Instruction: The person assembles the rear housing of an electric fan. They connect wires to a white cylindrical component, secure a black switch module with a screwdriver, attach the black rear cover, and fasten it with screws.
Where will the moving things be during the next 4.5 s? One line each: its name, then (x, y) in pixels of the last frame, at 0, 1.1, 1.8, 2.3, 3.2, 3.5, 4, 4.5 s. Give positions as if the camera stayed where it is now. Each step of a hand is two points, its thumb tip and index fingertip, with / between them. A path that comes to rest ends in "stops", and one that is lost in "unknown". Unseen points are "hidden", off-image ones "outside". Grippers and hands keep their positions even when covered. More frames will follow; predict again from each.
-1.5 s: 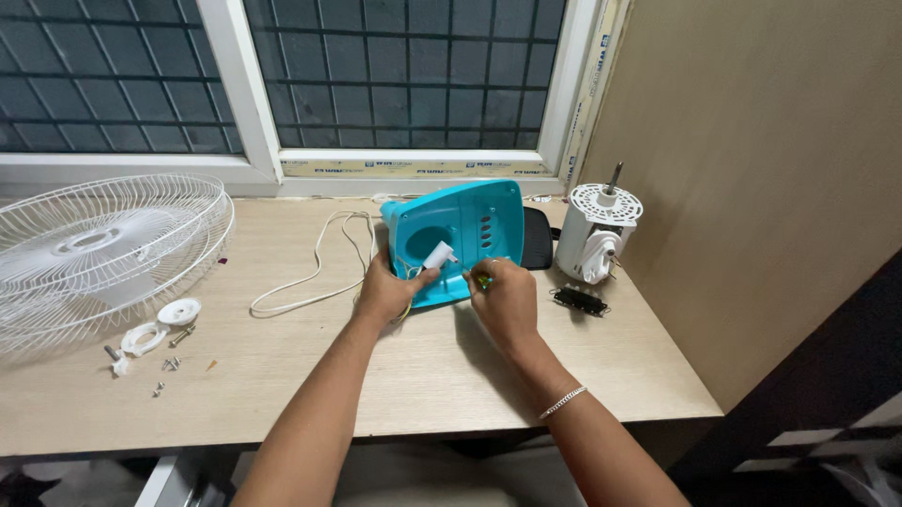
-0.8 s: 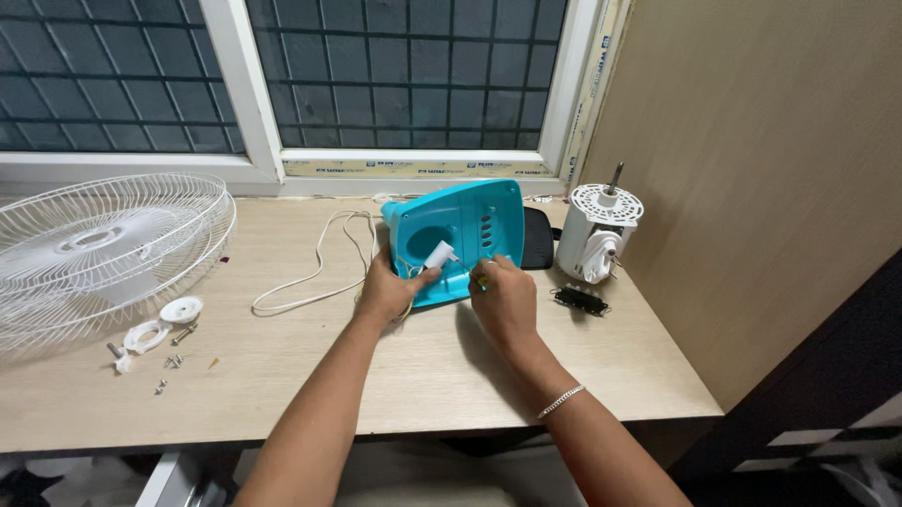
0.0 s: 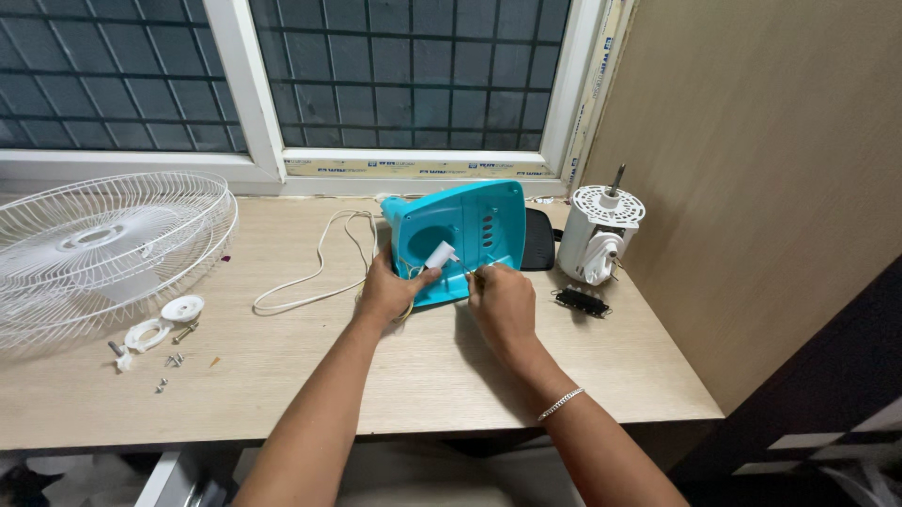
yellow-handled screwdriver: (476, 277) (500, 264) (454, 298) stops
white power cord with plug: (355, 275) (355, 275) (367, 296) (361, 275) (360, 270) (364, 268) (397, 267) (397, 269)
left hand: (440, 273)/(415, 244) (422, 244)/(406, 242) (376, 314)/(376, 305) (360, 278)/(356, 270) (371, 274)/(362, 257) (374, 267)/(365, 261) (396, 274)/(393, 269) (408, 280)/(394, 272)
right hand: (468, 275)/(475, 278) (484, 256)/(492, 271) (446, 302)/(447, 301) stops

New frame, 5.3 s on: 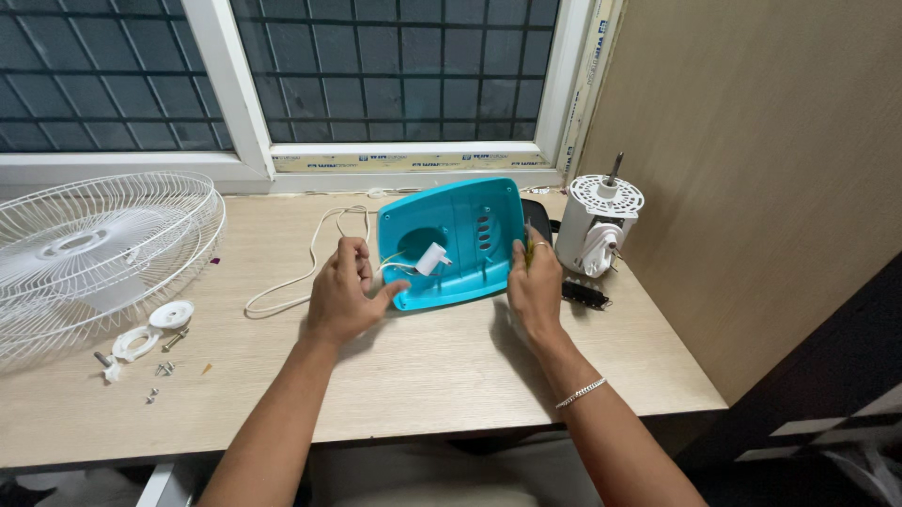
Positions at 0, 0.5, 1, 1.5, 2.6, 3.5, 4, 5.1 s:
teal plastic fan housing: (451, 244) (410, 242) stops
yellow-handled screwdriver: (528, 248) (507, 254) (510, 274) (493, 293) (500, 309) stops
black switch module with white buttons: (584, 294) (584, 294) (584, 294) (584, 294) hidden (456, 248) (444, 244) (484, 224)
white power cord with plug: (376, 269) (340, 259) (346, 275) (353, 273) (332, 289) stops
left hand: (412, 287)/(370, 257) (364, 255)/(325, 251) (366, 249)/(354, 265) (361, 251)/(356, 260) (420, 236)/(414, 240) (442, 272)/(429, 251) (419, 252)/(416, 247) (440, 277)/(449, 271)
right hand: (519, 238)/(525, 225) (493, 247)/(488, 242) (503, 275)/(508, 265) (487, 280)/(499, 282) (546, 291)/(544, 292) (487, 238)/(481, 237) (466, 260)/(465, 247) (493, 237)/(494, 226)

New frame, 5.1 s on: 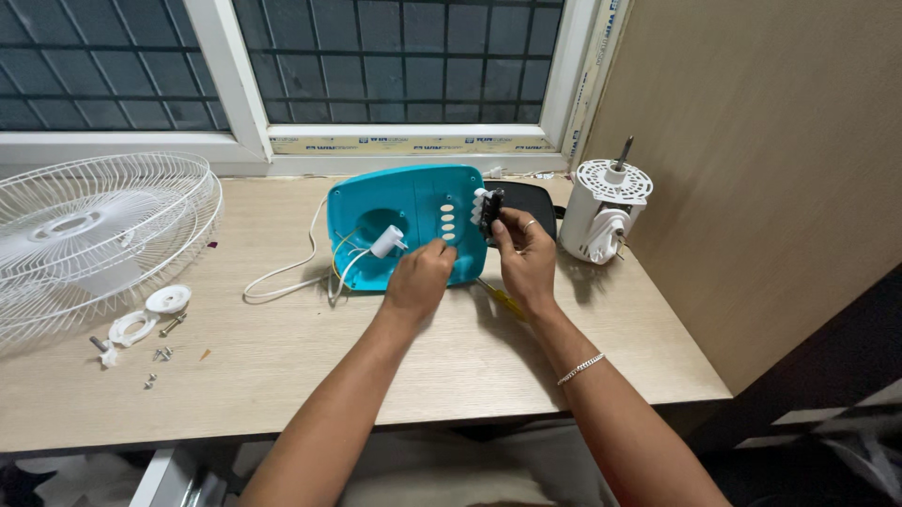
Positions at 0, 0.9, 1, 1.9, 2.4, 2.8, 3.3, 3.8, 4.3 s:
teal plastic fan housing: (407, 227) (416, 236) (417, 236) (417, 236) (420, 236) (418, 235) (422, 239) stops
black switch module with white buttons: (488, 210) (461, 231) stops
left hand: (441, 263)/(450, 258) (452, 256)/(451, 250) (450, 253)/(449, 249) (429, 240)/(425, 239) (465, 211)/(426, 152) (460, 234)/(421, 171) (437, 219)/(425, 170) (433, 219)/(426, 171) (466, 230)/(426, 178)
right hand: (497, 223)/(497, 212) (466, 244)/(470, 232) (467, 243)/(472, 232) (462, 240)/(466, 228) (461, 239)/(469, 227) (465, 238)/(472, 227) (473, 236)/(479, 208) (473, 240)/(477, 215) (469, 240)/(474, 224)

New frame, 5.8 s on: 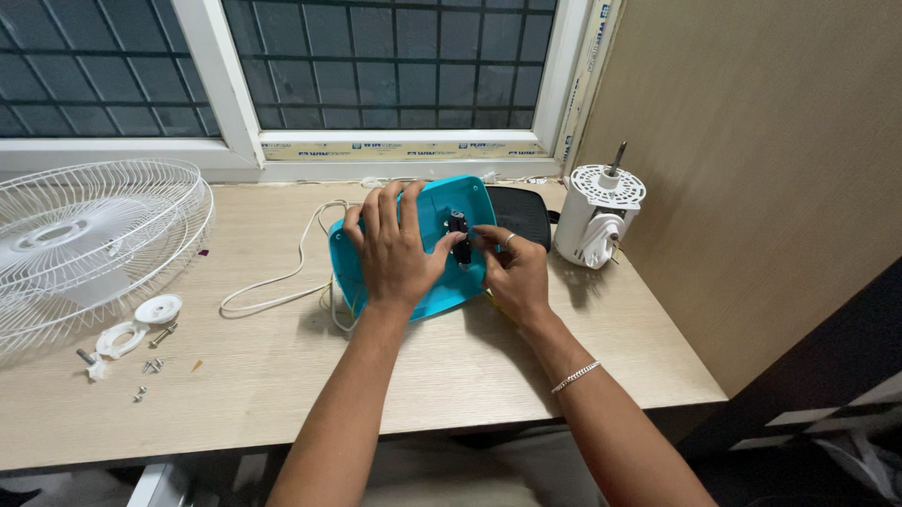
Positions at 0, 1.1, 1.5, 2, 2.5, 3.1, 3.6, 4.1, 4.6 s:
small silver screw: (142, 390) (142, 390) (142, 390) (142, 390) (136, 386) (323, 293) (467, 221) (479, 229) (463, 220)
left hand: (462, 240)/(419, 186) (426, 218)/(416, 206) (380, 242)/(370, 223) (109, 370)/(100, 350) (147, 391)/(116, 375) (222, 337)/(212, 318) (465, 216)/(450, 211) (439, 221)/(435, 188) (437, 222)/(432, 188)
right hand: (481, 245)/(474, 228) (511, 221)/(512, 221) (460, 240)/(457, 232) (262, 375)/(250, 367) (248, 388)/(239, 381) (304, 348)/(293, 335) (476, 231)/(467, 220) (484, 231)/(481, 219) (470, 220)/(468, 209)

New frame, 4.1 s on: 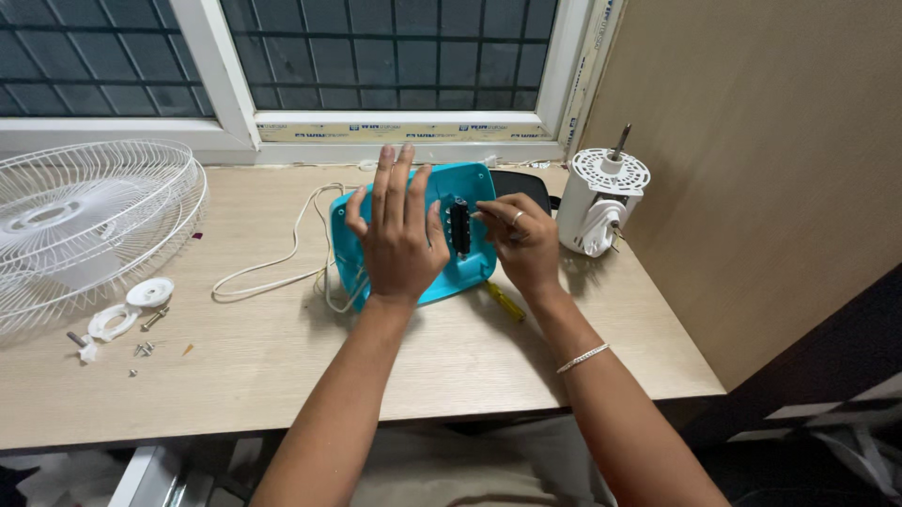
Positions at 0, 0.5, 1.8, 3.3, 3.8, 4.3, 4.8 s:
yellow-handled screwdriver: (503, 299) (503, 299) (503, 299) (517, 301) (508, 267) (540, 212) (555, 206)
small silver screw: (475, 214) (459, 205) hidden (457, 204) (457, 204) (457, 204) hidden
left hand: (432, 205)/(428, 171) (431, 207)/(426, 171) (433, 209)/(429, 173) (394, 201)/(421, 175) (393, 200)/(419, 175) (437, 205)/(448, 189) (453, 210)/(461, 192)
right hand: (480, 216)/(477, 204) (466, 205)/(464, 194) (458, 202)/(470, 210) (506, 275)/(505, 273) (507, 269)/(499, 246) (552, 211)/(532, 190) (529, 198)/(532, 186)

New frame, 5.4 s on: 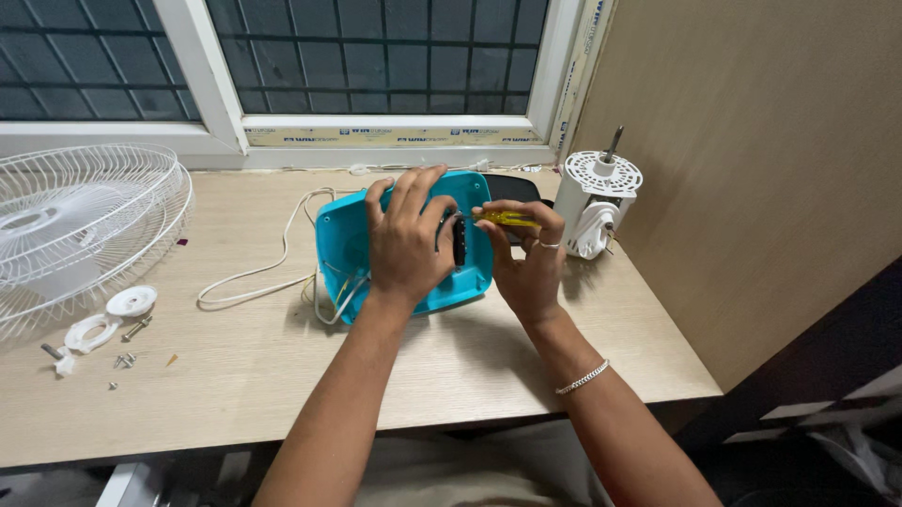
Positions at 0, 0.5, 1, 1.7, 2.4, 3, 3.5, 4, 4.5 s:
yellow-handled screwdriver: (498, 217) (500, 215) (498, 214) (485, 213) (482, 221) (482, 221) (478, 218) stops
right hand: (482, 222)/(516, 204) (485, 219)/(517, 206) (483, 219)/(517, 203) (486, 221)/(499, 195) (482, 224)/(491, 213) (485, 225)/(497, 198) (490, 224)/(489, 193) stops

